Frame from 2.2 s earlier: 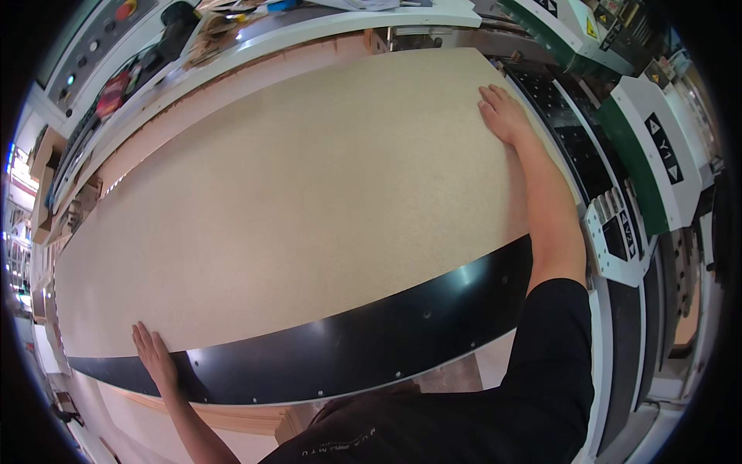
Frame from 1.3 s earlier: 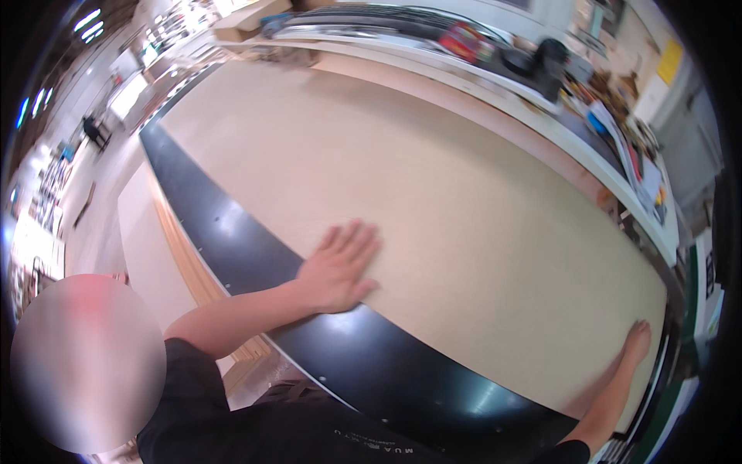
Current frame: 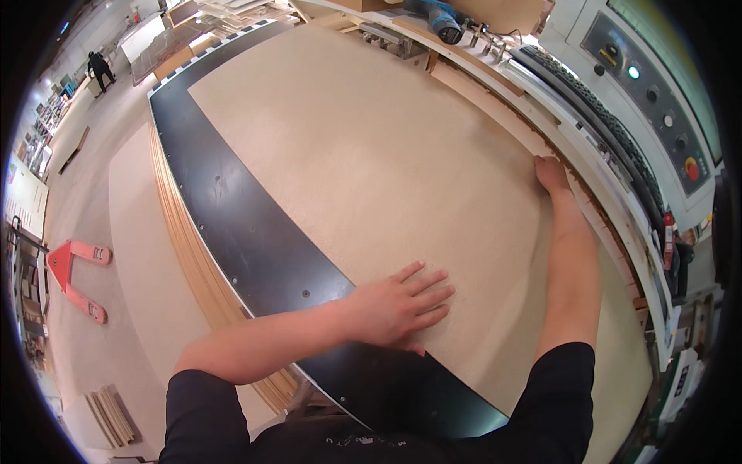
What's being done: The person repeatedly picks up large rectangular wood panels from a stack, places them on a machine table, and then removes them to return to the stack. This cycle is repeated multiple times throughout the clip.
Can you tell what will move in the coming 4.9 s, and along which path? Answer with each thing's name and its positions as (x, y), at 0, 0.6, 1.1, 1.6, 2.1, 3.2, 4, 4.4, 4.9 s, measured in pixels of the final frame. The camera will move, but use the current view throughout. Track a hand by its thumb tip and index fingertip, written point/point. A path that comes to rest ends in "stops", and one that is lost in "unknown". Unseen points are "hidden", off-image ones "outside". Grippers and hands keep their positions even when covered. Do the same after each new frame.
large beige wood panel: (417, 191) (446, 156) (480, 205) (547, 272) (485, 183) (496, 193) (564, 355) (582, 391) (586, 393)
left hand: (423, 350)/(442, 307) (447, 327)/(455, 285) (443, 247)/(429, 234) (421, 221)/(420, 196) (441, 221)/(423, 220) (442, 226)/(423, 229) (380, 219)/(385, 208) (377, 191)/(377, 193) (370, 182)/(369, 181)
right hand: (535, 157)/(537, 164) (594, 348)/(604, 333) (598, 411)/(606, 408) (609, 425)/(612, 418) (602, 411)/(613, 412) (602, 411)/(609, 412) (432, 397)/(433, 391) (430, 398)/(427, 394) (434, 399)/(433, 395)

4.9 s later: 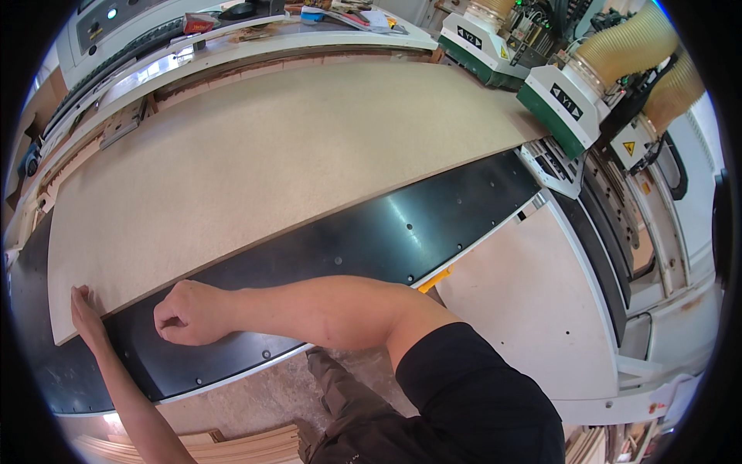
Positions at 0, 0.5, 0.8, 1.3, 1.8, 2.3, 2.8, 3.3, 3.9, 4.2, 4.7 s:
large beige wood panel: (272, 151) (292, 142) (293, 143) (288, 228) stops
left hand: (73, 288)/(82, 286) (68, 296)/(78, 297) (78, 294)/(77, 296) (74, 295)/(79, 302) (78, 290)/(83, 296) (81, 287)/(85, 294) (94, 277)/(86, 282) (98, 275)/(84, 281) (97, 278)/(88, 284) (94, 282)/(88, 286) (86, 282)/(88, 283)
right hand: (169, 335)/(170, 334) (170, 339)/(172, 337) (171, 339)/(171, 336) (179, 340)/(180, 338) (180, 341)/(181, 338) (180, 340)/(180, 337) (189, 326)/(185, 325) stops

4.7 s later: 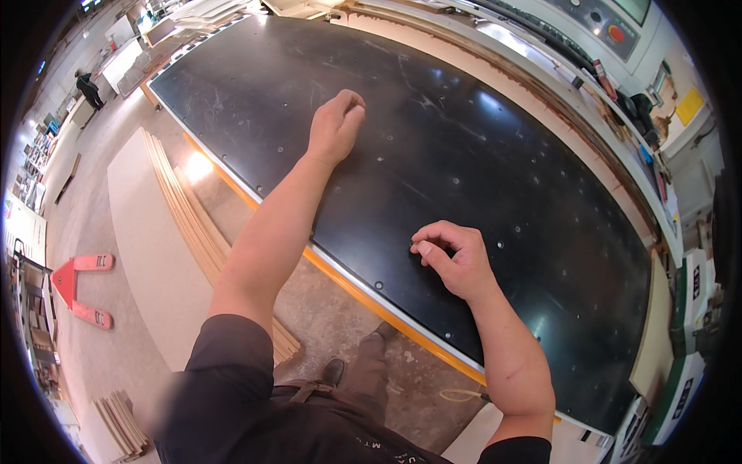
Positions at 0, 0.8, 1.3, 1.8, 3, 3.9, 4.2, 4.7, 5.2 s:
left hand: (363, 107)/(360, 110) (374, 117)/(360, 112) (368, 121)/(361, 115) (367, 114)/(359, 110) (312, 95)/(312, 94) (334, 159)/(320, 154) (342, 169)/(330, 171) (328, 163)/(325, 163) (304, 147)/(306, 143)
right hand: (418, 247)/(417, 241) (418, 247)/(416, 240) (419, 247)/(416, 241) (416, 247)/(413, 240) (404, 231)/(400, 227) (584, 406)/(591, 400) (587, 399)/(595, 392) (593, 398)/(581, 385) (588, 406)/(578, 405)

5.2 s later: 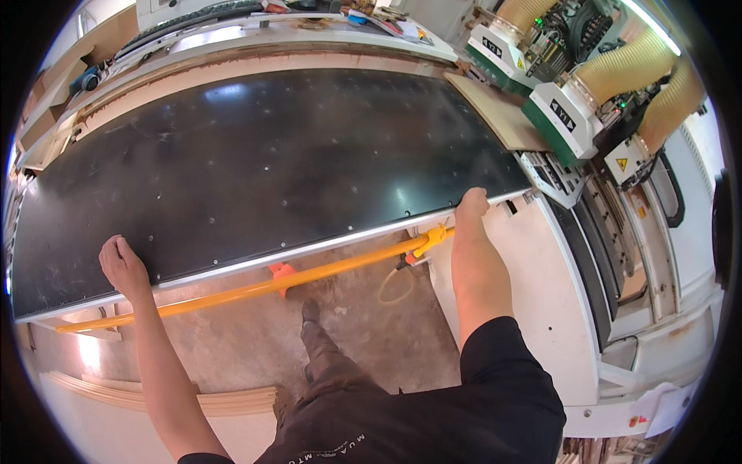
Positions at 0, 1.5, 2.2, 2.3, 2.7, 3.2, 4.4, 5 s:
large beige wood panel: (501, 114) (501, 114) (501, 114) (501, 114) (501, 114) (501, 114) (209, 203) (174, 217)
left hand: (118, 239)/(117, 237) (120, 240)/(124, 239) (117, 244)/(122, 241) (117, 244)/(122, 241) (117, 245)/(122, 241) (117, 186)/(113, 180) (93, 248)/(77, 238) (75, 331)/(73, 313)
right hand: (482, 193)/(476, 201) (481, 188)/(477, 201) (477, 185)/(480, 204) (477, 185)/(478, 204) (474, 185)/(479, 205) (448, 162)/(470, 150) (290, 270)/(268, 234) (257, 285)/(208, 263)

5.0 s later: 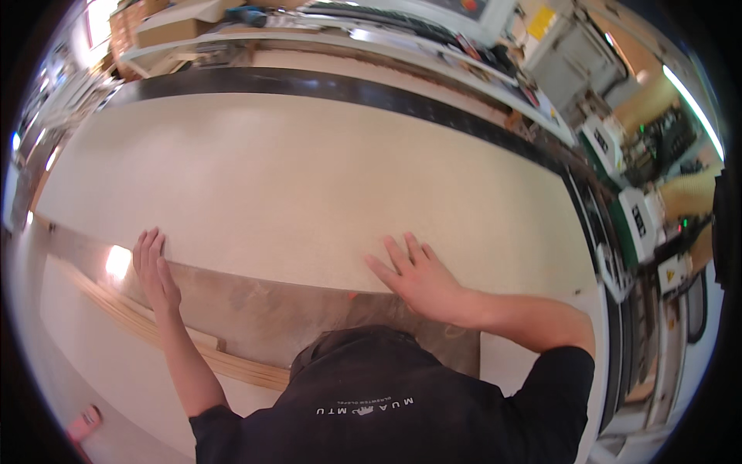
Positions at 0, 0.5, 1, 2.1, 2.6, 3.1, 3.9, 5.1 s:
large beige wood panel: (313, 191) (63, 397) (90, 191) (85, 215) (79, 330) hidden hidden hidden
left hand: (160, 256)/(160, 234) (117, 203)/(121, 206) (114, 9)/(102, 64) (193, 222)/(197, 203) (204, 324)/(204, 284) (316, 463)/(309, 431) outside outside
right hand: (405, 286)/(373, 253) (525, 278)/(487, 238) (560, 143)/(579, 73) unknown

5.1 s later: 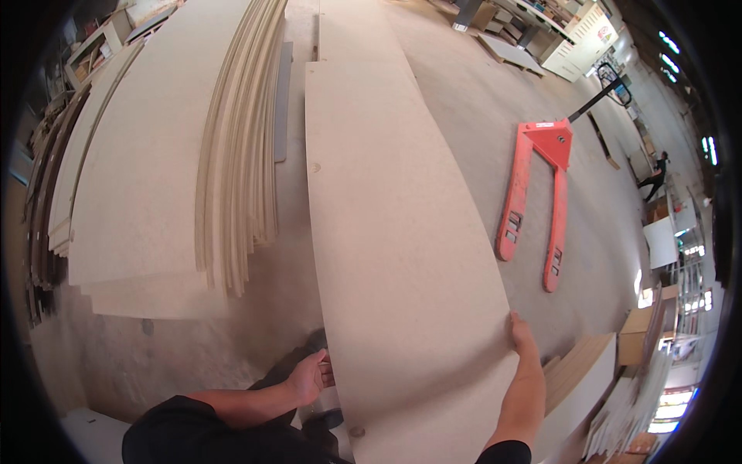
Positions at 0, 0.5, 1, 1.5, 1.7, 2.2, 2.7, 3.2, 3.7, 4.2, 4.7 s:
large beige wood panel: (412, 336) (402, 312) (380, 253) (379, 197) (383, 181) (377, 126) (366, 91) (370, 81) (401, 119) stops
left hand: (322, 352)/(337, 359) (302, 303)/(315, 307) (306, 340)/(314, 348) (313, 263)/(314, 272) (313, 236)/(312, 244) (343, 271)/(335, 248) (358, 207)/(351, 186) (355, 180)/(350, 160) (346, 232)/(344, 221) (355, 376)/(350, 372) (413, 450)/(412, 430)
right hand: (515, 313)/(510, 326) (503, 403)/(492, 411) (462, 329)/(459, 339) (459, 394)/(462, 397) (430, 398)/(412, 393) (426, 298)/(413, 297) (411, 204)/(410, 220) (401, 220)/(401, 229) outside outside outside

